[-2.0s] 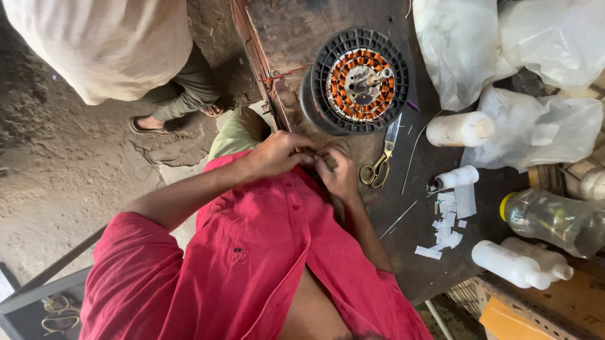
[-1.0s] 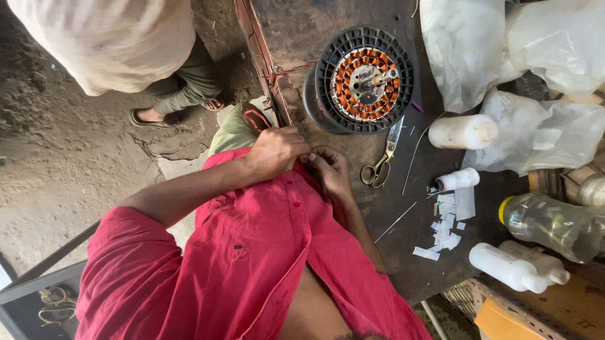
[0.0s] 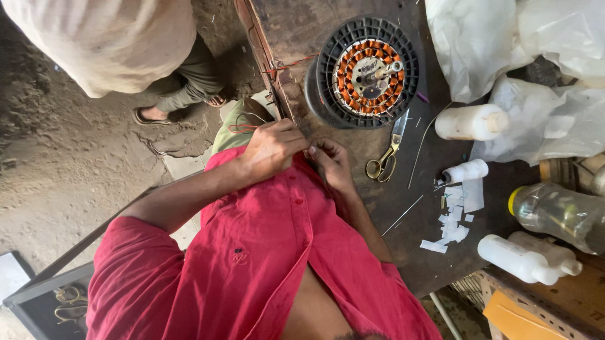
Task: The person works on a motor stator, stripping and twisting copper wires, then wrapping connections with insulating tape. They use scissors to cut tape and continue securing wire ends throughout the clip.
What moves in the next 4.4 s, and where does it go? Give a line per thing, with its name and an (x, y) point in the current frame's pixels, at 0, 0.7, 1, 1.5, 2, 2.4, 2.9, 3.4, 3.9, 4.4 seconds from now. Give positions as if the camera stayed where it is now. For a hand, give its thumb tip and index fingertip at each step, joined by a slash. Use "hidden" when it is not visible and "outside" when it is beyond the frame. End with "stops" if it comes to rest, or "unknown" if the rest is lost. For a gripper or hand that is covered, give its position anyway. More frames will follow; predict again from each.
copper-wound motor stator: (370, 76) (370, 76) (370, 76) (370, 76) (370, 76) (370, 76) (370, 76) (370, 76) (370, 76) (453, 94)
red and black lead wires: (248, 127) (295, 148) (297, 148) (294, 143) (242, 125) (298, 150) (308, 160) (302, 153) (399, 137) (393, 174)
left hand: (293, 154)/(303, 145) (283, 146)/(291, 144) (290, 149)/(291, 143) (279, 148)/(286, 140) (244, 120)/(250, 119) (288, 166)/(300, 168) (306, 171)/(309, 156) (300, 151)/(299, 145) (367, 117)/(362, 58) (361, 151)/(373, 103)
right hand: (310, 150)/(308, 150) (302, 151)/(303, 148) (305, 148)/(308, 146) (299, 148)/(300, 146) (256, 120)/(256, 98) (300, 160)/(300, 150) (310, 158)/(321, 157) (311, 161)/(307, 152) (419, 132)/(411, 129) (409, 163)/(398, 165)

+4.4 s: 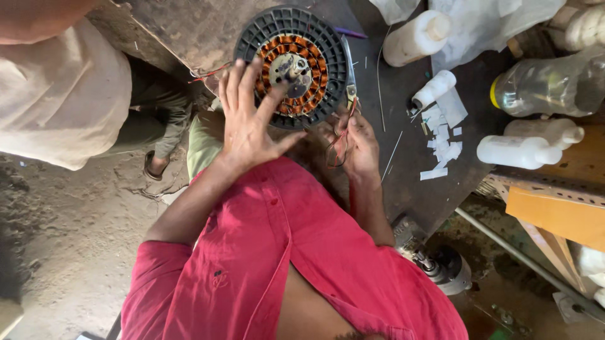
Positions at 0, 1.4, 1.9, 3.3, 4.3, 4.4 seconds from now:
copper-wound motor stator: (289, 75) (268, 133) (240, 135) (220, 139) (222, 150) (224, 150)
red and black lead wires: (344, 138) (328, 115) (354, 74) (348, 96) (307, 124) (300, 124)
left hand: (301, 132)/(284, 82) (303, 173)/(241, 68) (265, 183)/(227, 77) (236, 188)/(219, 96) (251, 190)/(211, 87) (254, 189)/(212, 87)
right hand: (354, 120)/(345, 127) (326, 96)/(316, 95) (373, 73)/(379, 61) (353, 72)/(347, 66) (334, 117)/(315, 116) (332, 120)/(309, 117)

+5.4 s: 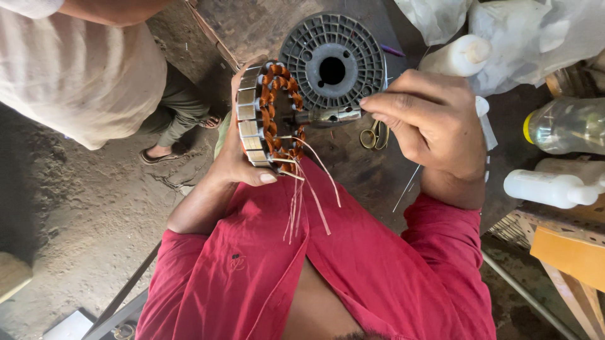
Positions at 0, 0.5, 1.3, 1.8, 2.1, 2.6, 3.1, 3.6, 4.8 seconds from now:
copper-wound motor stator: (270, 116) (272, 100) (281, 98) (284, 99) (286, 98) (292, 96) (333, 67) stops
red and black lead wires: (359, 107) (358, 91) (363, 85) (367, 85) (373, 83) (402, 69) (385, 27) (357, 44) (366, 47)
left hand: (269, 174)/(256, 75) (272, 151)/(254, 57) (273, 129)/(282, 80) (268, 123)/(291, 89) (268, 121)/(294, 94) (266, 117)/(301, 90) (322, 106)/(325, 42) (325, 78)/(329, 64) (323, 82)/(322, 72)
right hand: (372, 109)/(368, 103) (378, 90)/(376, 83) (369, 81)/(371, 83) (380, 78)/(377, 82) (383, 76)/(386, 79) (457, 84)/(469, 59) (348, 50)/(345, 54) (332, 63)/(335, 60) (351, 46)/(356, 42)

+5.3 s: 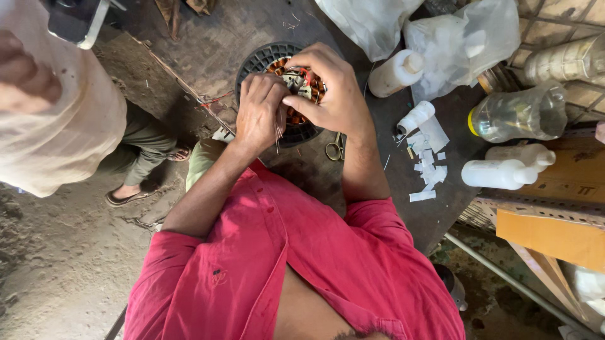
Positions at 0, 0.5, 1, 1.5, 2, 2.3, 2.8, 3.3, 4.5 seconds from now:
red and black lead wires: (304, 75) (311, 65) (307, 71) (303, 80) (303, 89) (300, 87) (302, 86) (300, 102) (299, 107)
left hand: (287, 101)/(286, 92) (284, 102)/(287, 96) (292, 105)/(289, 102) (294, 112)/(291, 105) (291, 126)/(278, 60) (294, 127)/(278, 70) (294, 128)/(279, 61) (297, 141)/(276, 77) (307, 164)/(308, 138)
right hand: (289, 92)/(294, 68) (298, 65)/(303, 59) (313, 89)/(314, 78) (296, 111)/(296, 102) (289, 110)/(291, 106) (291, 112)/(295, 109) (294, 111)/(296, 112) (300, 121)/(302, 120) (310, 116)/(313, 114)

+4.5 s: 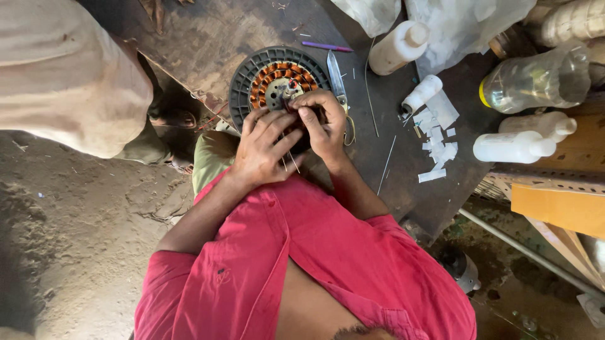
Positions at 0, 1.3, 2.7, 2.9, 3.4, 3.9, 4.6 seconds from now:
red and black lead wires: (289, 100) (297, 110) (288, 103) (289, 103) (289, 104) (288, 102) (293, 95)
left hand: (303, 157)/(301, 131) (298, 117)/(297, 111) (287, 115)/(283, 107) (287, 115)/(285, 106) (292, 117)/(287, 106) (284, 119)/(283, 113) (286, 134)/(282, 132)
right hand: (301, 108)/(304, 105) (304, 111)/(314, 110) (287, 119)/(292, 110) (286, 120)/(290, 112) (288, 120)/(293, 115) (295, 113)/(297, 104) (303, 92)/(306, 90)

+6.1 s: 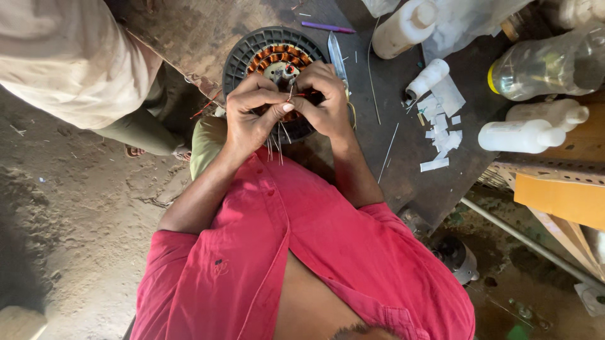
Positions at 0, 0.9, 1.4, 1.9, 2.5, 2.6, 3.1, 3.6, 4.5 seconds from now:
left hand: (291, 106)/(288, 96) (277, 126)/(270, 123) (265, 95)/(263, 99) (277, 103)/(277, 102) (271, 99)/(269, 102) (269, 96)/(268, 97) (271, 96)/(265, 95) (285, 109)/(282, 104) (237, 121)/(232, 123)
right hand: (285, 101)/(299, 90) (300, 75)/(302, 78) (292, 114)/(294, 109) (282, 126)/(279, 121) (304, 109)/(307, 99) (306, 109)/(311, 99) (311, 104)/(318, 97) (313, 87)/(320, 78) (332, 120)/(315, 101)

